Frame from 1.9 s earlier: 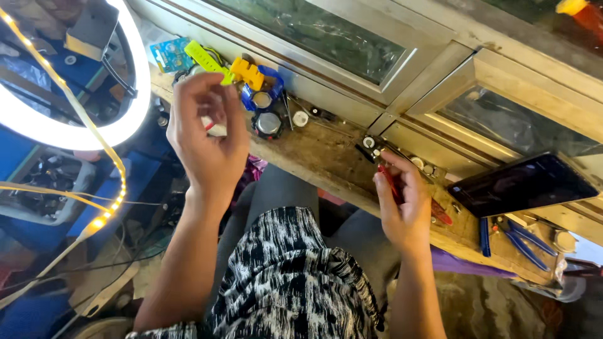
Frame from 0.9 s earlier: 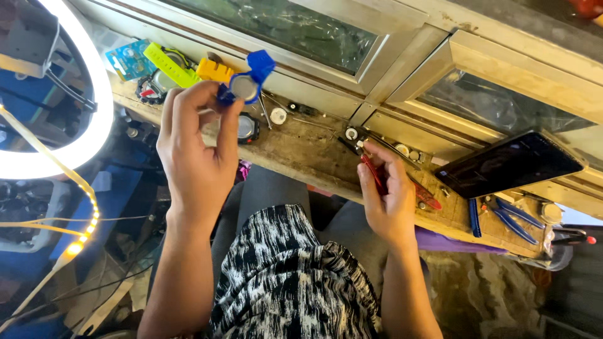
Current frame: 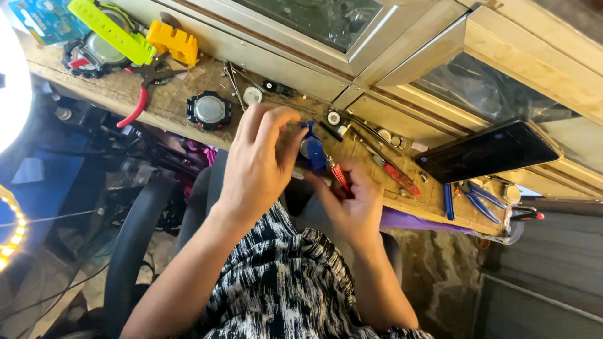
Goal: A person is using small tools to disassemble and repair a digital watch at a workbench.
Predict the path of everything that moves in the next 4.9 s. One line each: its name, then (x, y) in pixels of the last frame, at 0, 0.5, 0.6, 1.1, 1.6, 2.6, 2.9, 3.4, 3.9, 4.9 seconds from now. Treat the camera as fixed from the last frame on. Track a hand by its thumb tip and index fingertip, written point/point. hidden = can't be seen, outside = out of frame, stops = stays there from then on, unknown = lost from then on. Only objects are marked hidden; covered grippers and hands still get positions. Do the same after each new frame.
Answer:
red metal precision screwdriver: (340, 177) (346, 191) (347, 194) (359, 198) (354, 196) (343, 218) (376, 182) (366, 167) (363, 166) (352, 144)
left hand: (300, 129)/(297, 119) (330, 167)/(322, 119) (329, 173)/(321, 119) (332, 178)/(322, 114) (327, 165)/(317, 125) (334, 174)/(322, 121) (333, 175)/(320, 150) stops
right hand: (312, 178)/(328, 173) (322, 189)/(332, 186) (322, 191)/(332, 183) (326, 195)/(333, 191) (325, 199)/(328, 194) (317, 221)/(320, 214) (383, 192)/(385, 180) (355, 173)/(347, 163) (351, 169)/(345, 162) (337, 146)/(377, 176)

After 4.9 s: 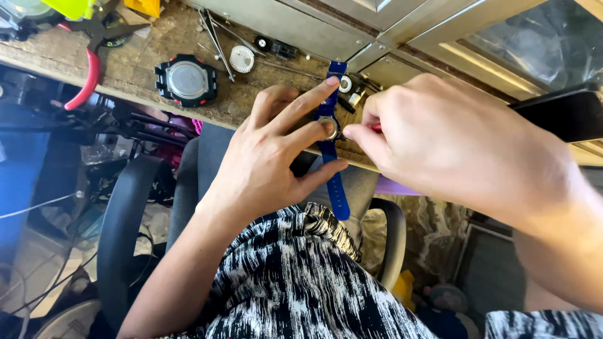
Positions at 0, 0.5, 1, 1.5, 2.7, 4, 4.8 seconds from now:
red metal precision screwdriver: (374, 128) (355, 135) (351, 139) (348, 142) (394, 100) (391, 108) (391, 108)
small black screwdriver: (346, 105) (346, 105) (346, 105) (346, 105) (346, 105) (378, 121) (364, 129)
right hand: (351, 128)/(403, 168) (382, 183)/(355, 137) (385, 186)/(347, 154) (385, 174)/(391, 157) (392, 105)/(381, 85) (391, 128)/(398, 127) (366, 132)/(364, 123)

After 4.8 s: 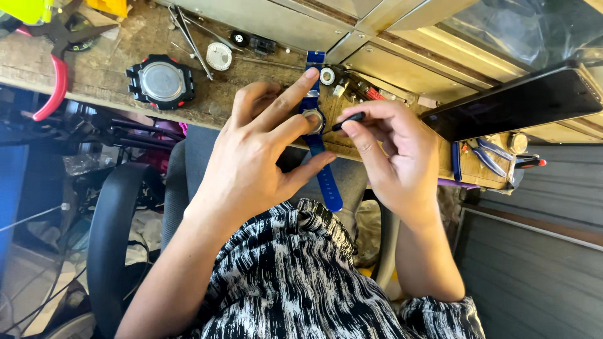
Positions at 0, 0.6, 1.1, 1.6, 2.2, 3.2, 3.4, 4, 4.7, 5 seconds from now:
left hand: (333, 154)/(313, 125) (333, 153)/(314, 125) (333, 152)/(312, 127) (332, 151)/(314, 126) (334, 151)/(314, 128) (336, 152)/(315, 133) (336, 153)/(321, 133) (336, 155)/(326, 130) (337, 153)/(325, 126) (340, 152)/(315, 134)
right hand: (351, 123)/(348, 115) (343, 121)/(343, 115) (343, 121)/(343, 115) (333, 127)/(343, 124) (336, 136)/(333, 121) (351, 139)/(330, 122) (351, 139)/(334, 122) (345, 140)/(347, 130) (339, 137)/(349, 131) (342, 137)/(334, 139)

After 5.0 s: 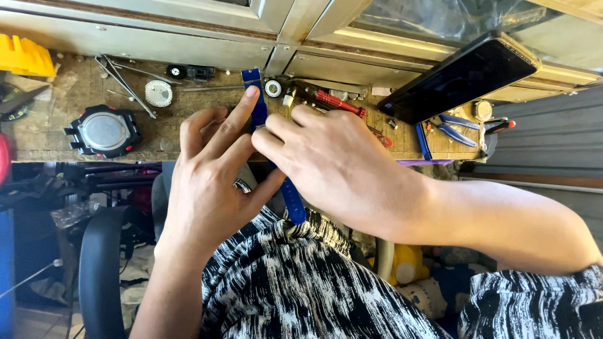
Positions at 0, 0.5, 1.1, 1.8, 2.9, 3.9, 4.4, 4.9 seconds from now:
small black screwdriver: hidden hidden hidden hidden (289, 137) (305, 125) (309, 122) (308, 116)
left hand: (287, 162)/(259, 149) (283, 161)/(263, 139) (283, 163)/(264, 135) (285, 163)/(259, 139) (281, 164)/(260, 143) (290, 174)/(262, 140) stops
right hand: (285, 147)/(277, 151) (286, 155)/(272, 149) (291, 147)/(269, 139) (295, 145)/(272, 139) (276, 153)/(277, 140) (291, 143)/(291, 123) (295, 126)/(296, 112) (302, 124)/(299, 115)

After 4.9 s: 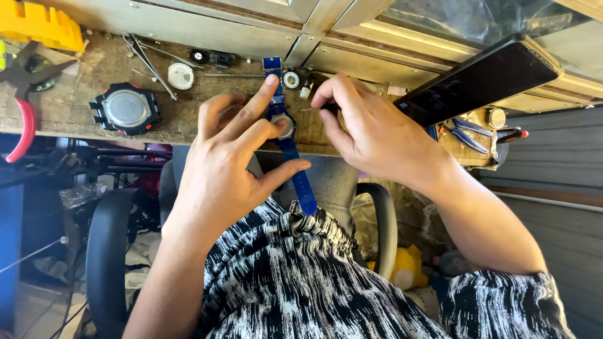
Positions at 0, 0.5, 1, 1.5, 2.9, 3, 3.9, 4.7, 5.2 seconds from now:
small black screwdriver: (330, 107) (327, 113) (306, 118) (297, 120) hidden hidden hidden hidden hidden
left hand: (306, 163)/(280, 130) (307, 166)/(279, 131) (305, 163)/(278, 130) (304, 163)/(277, 131) (307, 163)/(281, 136) (306, 162)/(280, 137) (301, 160)/(279, 134) (302, 163)/(275, 134) (303, 159)/(273, 148)
right hand: (323, 115)/(321, 106) (303, 125)/(307, 116) (291, 128)/(292, 124) (280, 130)/(282, 126) (324, 138)/(302, 142) (319, 138)/(304, 140) (288, 140)/(295, 117) (305, 146)/(293, 138) (303, 142)/(295, 129)

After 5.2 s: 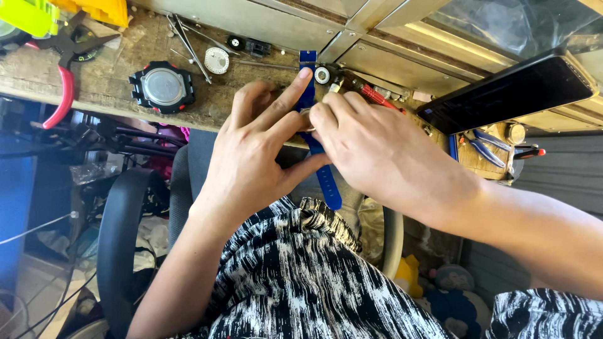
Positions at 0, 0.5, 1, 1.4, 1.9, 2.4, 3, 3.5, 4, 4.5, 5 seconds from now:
small black screwdriver: hidden hidden (330, 126) (326, 127) (365, 101) (371, 96) (349, 93) (342, 93) (340, 94) hidden hidden
left hand: (332, 150)/(303, 136) (336, 150)/(296, 134) (331, 140)/(307, 119) (329, 142)/(303, 125) (335, 151)/(308, 125) (333, 152)/(307, 127) (332, 149)/(310, 125) stops
right hand: (332, 133)/(326, 119) (330, 131)/(317, 119) (311, 137)/(324, 125) (312, 139)/(317, 131) (337, 106)/(347, 100) (350, 105)/(349, 86) (335, 99)/(333, 94) (328, 99)/(328, 95) (327, 101)/(329, 95) (322, 99)/(338, 101) (334, 111)/(331, 102)

